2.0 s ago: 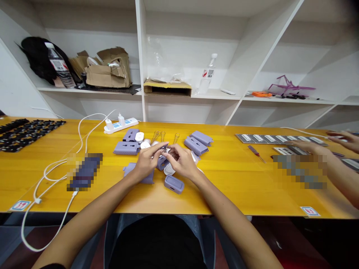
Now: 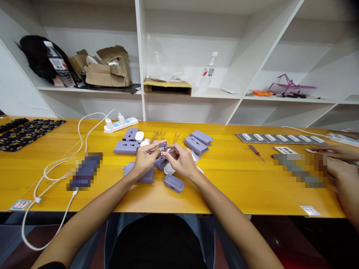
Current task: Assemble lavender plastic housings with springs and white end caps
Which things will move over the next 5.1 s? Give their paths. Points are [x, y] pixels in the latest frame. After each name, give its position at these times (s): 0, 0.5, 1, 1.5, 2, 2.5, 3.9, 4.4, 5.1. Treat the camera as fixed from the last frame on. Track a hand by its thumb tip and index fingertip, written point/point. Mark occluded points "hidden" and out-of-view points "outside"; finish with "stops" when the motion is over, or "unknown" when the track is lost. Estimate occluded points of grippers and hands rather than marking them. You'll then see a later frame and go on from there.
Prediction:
left hand: [166, 148]/[166, 141] [165, 148]/[165, 141] [165, 147]/[164, 143] [163, 147]/[162, 147] [162, 144]/[154, 142] [166, 147]/[157, 143] [165, 149]/[162, 140] stops
right hand: [163, 153]/[166, 151] [162, 154]/[165, 151] [161, 154]/[165, 151] [162, 152]/[165, 150] [160, 164]/[162, 167] [161, 152]/[165, 153] [164, 152]/[167, 156] [166, 154]/[169, 159] [165, 152]/[167, 153]

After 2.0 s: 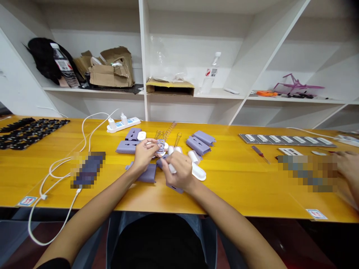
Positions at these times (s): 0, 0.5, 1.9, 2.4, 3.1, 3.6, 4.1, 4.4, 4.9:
metal spring with lavender end plate: [162, 143] [166, 146] [167, 149] [168, 150] [166, 148] [167, 147] [163, 138] [155, 135] [155, 135]
left hand: [164, 144]/[156, 142] [168, 147]/[159, 143] [167, 149]/[164, 140] [168, 150]/[166, 141] [165, 149]/[165, 141] [167, 151]/[165, 143] [161, 140]/[161, 134] [153, 137]/[152, 132] [151, 136]/[152, 133]
right hand: [162, 164]/[164, 166] [163, 152]/[167, 153] [166, 152]/[169, 156] [167, 154]/[170, 159] [167, 152]/[169, 153] [168, 152]/[167, 149] [167, 141]/[167, 140] [175, 146]/[175, 147] [166, 157]/[166, 154]

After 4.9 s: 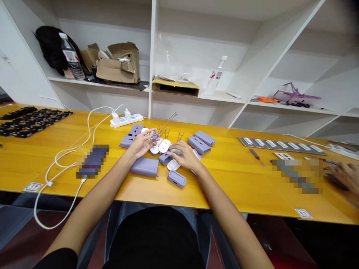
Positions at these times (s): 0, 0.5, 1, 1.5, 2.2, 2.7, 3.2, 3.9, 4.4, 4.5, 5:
metal spring with lavender end plate: [159, 132] [157, 132] [156, 132] [156, 132] [159, 133] [164, 136] [164, 137] [165, 138] stops
short lavender housing: [177, 179] [177, 179] [177, 179] [177, 179] [175, 157] [194, 135] [192, 136] [191, 137] [188, 138] [188, 138] [185, 140]
left hand: [155, 133]/[156, 129] [152, 131]/[154, 129] [151, 131]/[153, 129] [152, 132]/[154, 130] [154, 133]/[156, 130] [160, 137]/[159, 130] [162, 138]/[161, 129] [163, 139]/[162, 130] [165, 141]/[163, 131] stops
right hand: [168, 154]/[168, 151] [157, 178]/[156, 159] [150, 178]/[150, 160] [176, 167]/[181, 164] [176, 161]/[182, 161] [200, 133]/[197, 136] [197, 135]/[195, 138] [195, 136]/[193, 138] [190, 138]/[188, 136] [190, 138]/[188, 136] [186, 141]/[185, 137]

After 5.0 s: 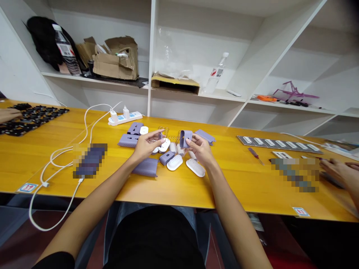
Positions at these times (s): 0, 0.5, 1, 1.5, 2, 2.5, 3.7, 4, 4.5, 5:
metal spring with lavender end plate: [166, 138] [166, 139] [166, 141] [173, 148] [174, 148] [173, 148] [174, 147] [174, 148] [174, 147] [165, 177]
left hand: [166, 142]/[164, 130] [165, 140]/[163, 131] [168, 143]/[165, 133] [175, 157]/[175, 145] [175, 156]/[174, 147] [175, 155]/[174, 147] [176, 154]/[174, 146] [175, 154]/[175, 144] [172, 148]/[175, 143] [166, 140]/[165, 150]

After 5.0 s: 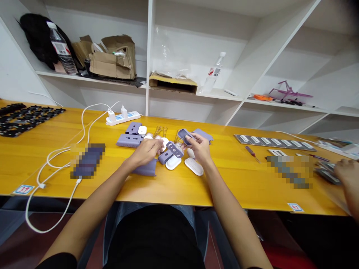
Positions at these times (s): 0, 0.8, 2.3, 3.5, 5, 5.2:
short lavender housing: [186, 137] [184, 163] [185, 174] stops
long lavender housing: [145, 167] [142, 161] [140, 158] [141, 160] [161, 141] [160, 141]
small white end cap: [180, 148] [180, 148] [180, 148] [185, 149] [181, 137] [177, 138]
left hand: [164, 140]/[164, 149] [142, 171]/[152, 152] [145, 167]/[142, 148] [145, 168]/[143, 149] [161, 149]/[165, 132] [161, 149]/[163, 131]
right hand: [186, 136]/[185, 136] [181, 163]/[182, 160] [180, 152]/[174, 141] [183, 152]/[182, 148] [172, 149]/[176, 132] [171, 150]/[174, 133]

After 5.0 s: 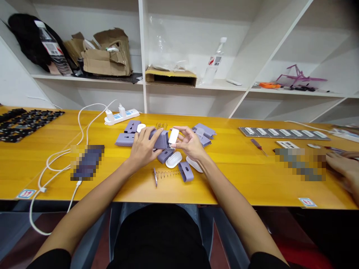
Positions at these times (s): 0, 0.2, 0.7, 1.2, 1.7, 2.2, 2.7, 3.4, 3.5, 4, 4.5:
small white end cap: [174, 136] [172, 137] [170, 138] [169, 139] [168, 139] [167, 141] stops
right hand: [171, 147]/[175, 129] [170, 148]/[173, 130] [171, 143]/[171, 129] [168, 144]/[169, 133] [167, 144]/[169, 133] [166, 143]/[167, 136] [167, 143]/[169, 138] [165, 146]/[167, 143] [165, 146]/[165, 144] [166, 143]/[164, 138] [166, 142]/[165, 138]

